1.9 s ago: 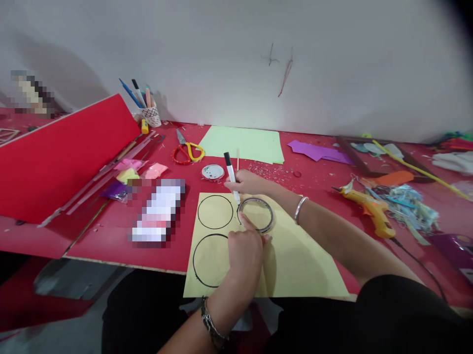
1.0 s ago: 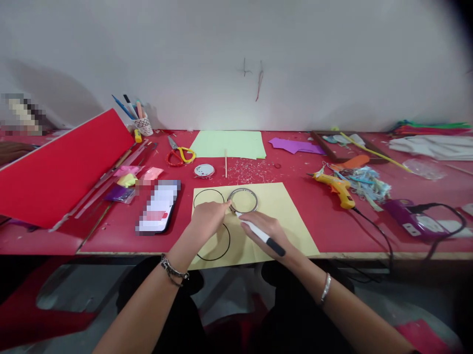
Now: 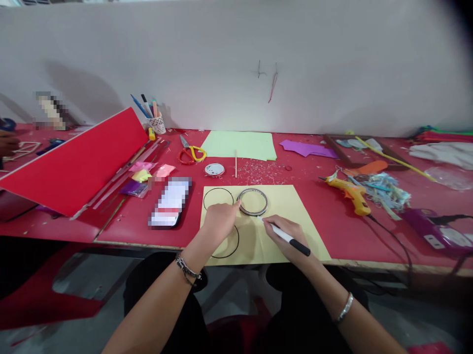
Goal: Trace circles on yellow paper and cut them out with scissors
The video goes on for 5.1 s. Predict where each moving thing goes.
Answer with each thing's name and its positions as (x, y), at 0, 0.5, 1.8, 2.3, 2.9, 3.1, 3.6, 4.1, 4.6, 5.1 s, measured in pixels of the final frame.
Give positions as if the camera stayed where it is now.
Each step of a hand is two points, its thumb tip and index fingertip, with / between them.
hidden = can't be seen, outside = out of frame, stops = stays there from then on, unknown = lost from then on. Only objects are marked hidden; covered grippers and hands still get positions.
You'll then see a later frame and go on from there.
white marker with black cap: (287, 238) (314, 224) (293, 248) (303, 229) (304, 227) (300, 230) (305, 234) (289, 230) (282, 229) (284, 231)
silver metal ring: (252, 203) (252, 203) (234, 232) (257, 227) (263, 227) (268, 228) (270, 226) (267, 224) (263, 221) (263, 222)
yellow paper sheet: (259, 223) (259, 223) (247, 234) (261, 212) stops
left hand: (227, 213)/(239, 201) (228, 213)/(238, 200) (227, 253)/(231, 251) (244, 243)/(247, 243) (253, 240)/(255, 236) (259, 241)/(261, 238) (260, 234)/(260, 216) (258, 233)/(254, 212) (270, 269)/(272, 235) (273, 271)/(273, 233)
right hand: (267, 223)/(262, 228) (299, 209)/(291, 209) (282, 250)/(282, 238) (295, 228)/(294, 217) (294, 226)/(292, 218) (290, 229)/(288, 220) (287, 238)/(290, 223) (273, 239)/(276, 221) (275, 233)/(271, 217) (277, 237)/(272, 221)

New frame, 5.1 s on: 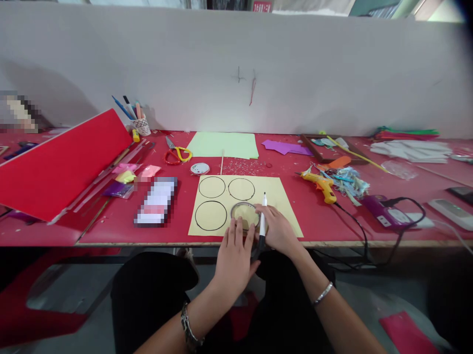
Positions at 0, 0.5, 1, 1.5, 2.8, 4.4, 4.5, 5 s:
white marker with black cap: (263, 221) (265, 221) (273, 184) (227, 191) (272, 187) hidden (195, 162) (322, 194)
left hand: (255, 258)/(253, 224) (267, 253)/(262, 214) (269, 263)/(263, 218) (273, 262)/(263, 219) (273, 260)/(263, 218) (267, 260)/(259, 221) (268, 259)/(257, 221) (243, 222)/(260, 223)
right hand: (257, 227)/(253, 213) (260, 234)/(255, 213) (261, 180)/(253, 189) (215, 194)/(228, 202) (260, 185)/(265, 196) unknown

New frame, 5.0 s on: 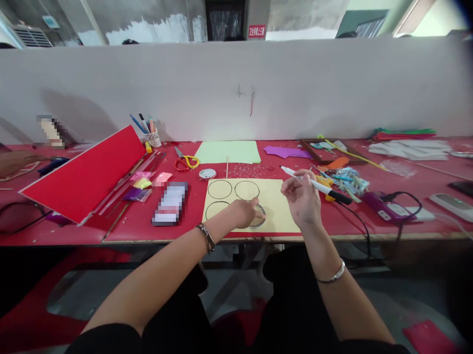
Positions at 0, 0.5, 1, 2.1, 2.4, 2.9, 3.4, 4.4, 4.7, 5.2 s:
white marker with black cap: (316, 186) (337, 219) (286, 249) (284, 218) (283, 217) (283, 217) (305, 219) (257, 235) (270, 235) (291, 219)
left hand: (250, 219)/(265, 220) (245, 213)/(265, 219) (241, 216)/(264, 217) (248, 232)/(258, 204) (250, 232)/(256, 206) (250, 214)/(255, 196) (243, 214)/(251, 210) (243, 215)/(251, 205) stops
right hand: (305, 174)/(298, 177) (329, 209)/(310, 207) (269, 236)/(261, 235) (276, 209)/(274, 206) (276, 209)/(274, 206) (277, 209)/(274, 205) (294, 208)/(287, 203) (241, 224)/(242, 231) (251, 225)/(252, 234) (275, 215)/(275, 227)

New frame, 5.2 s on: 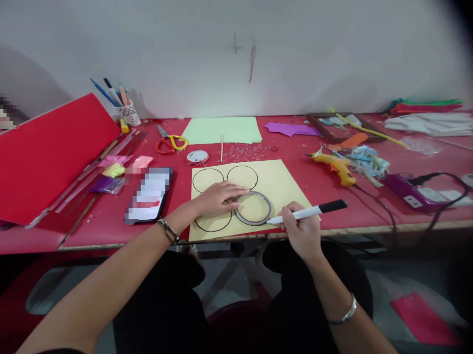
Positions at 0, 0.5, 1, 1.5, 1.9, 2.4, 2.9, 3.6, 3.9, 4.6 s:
white marker with black cap: (306, 212) (303, 191) (314, 198) (291, 208) (291, 212) (297, 211) (297, 211) (296, 212) (296, 211) (372, 197)
silver metal ring: (253, 207) (253, 207) (252, 206) (214, 179) (255, 180) (266, 183) (263, 181) stops
yellow paper sheet: (246, 198) (246, 198) (246, 198) (241, 200) (227, 207) stops
left hand: (243, 206)/(252, 192) (243, 206)/(252, 192) (239, 203)/(250, 189) (213, 179)/(218, 170) (243, 175)/(249, 167) (260, 186)/(256, 168) (268, 195)/(254, 166) (264, 194)/(254, 184) (267, 198)/(257, 180) (286, 221)/(272, 187)
right hand: (285, 208)/(284, 223) (287, 190)/(287, 206) (299, 185)/(291, 185) (283, 204)/(282, 200) (283, 209)/(279, 206) (288, 208)/(286, 205) (288, 208)/(285, 205) (288, 209)/(284, 205) (287, 209)/(284, 205) (353, 172)/(325, 174)

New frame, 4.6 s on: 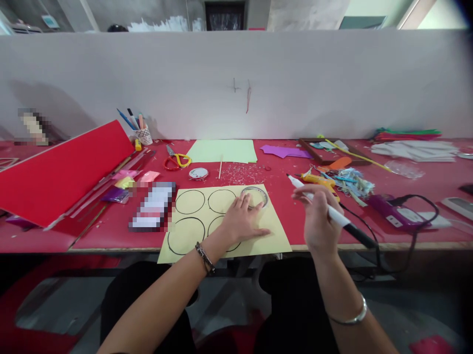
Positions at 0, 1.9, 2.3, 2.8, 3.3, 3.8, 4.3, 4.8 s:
white marker with black cap: (331, 211) hidden (284, 179) (291, 193) (293, 205) (295, 208) (314, 190) (272, 202)

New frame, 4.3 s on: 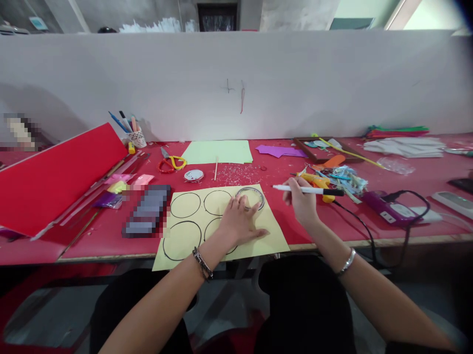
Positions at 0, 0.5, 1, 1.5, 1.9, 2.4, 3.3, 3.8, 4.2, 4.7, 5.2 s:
white marker with black cap: (308, 190) (267, 203) (264, 199) (264, 199) (264, 180) (225, 177) (224, 174) (268, 201) (264, 203) (264, 201) (273, 198)
left hand: (269, 233)/(259, 204) (269, 234)/(259, 204) (269, 234)/(255, 199) (264, 230)/(247, 205) (273, 239)/(251, 206) (274, 240)/(251, 207) unknown
right hand: (284, 182)/(278, 190) (258, 208)/(258, 199) (253, 209)/(259, 196) (252, 209)/(258, 196) (249, 183)/(251, 180) (218, 186)/(229, 194) (222, 185)/(233, 189) (255, 206)/(256, 196) (251, 210)/(254, 198) (252, 210)/(254, 198) (255, 194)/(254, 191)

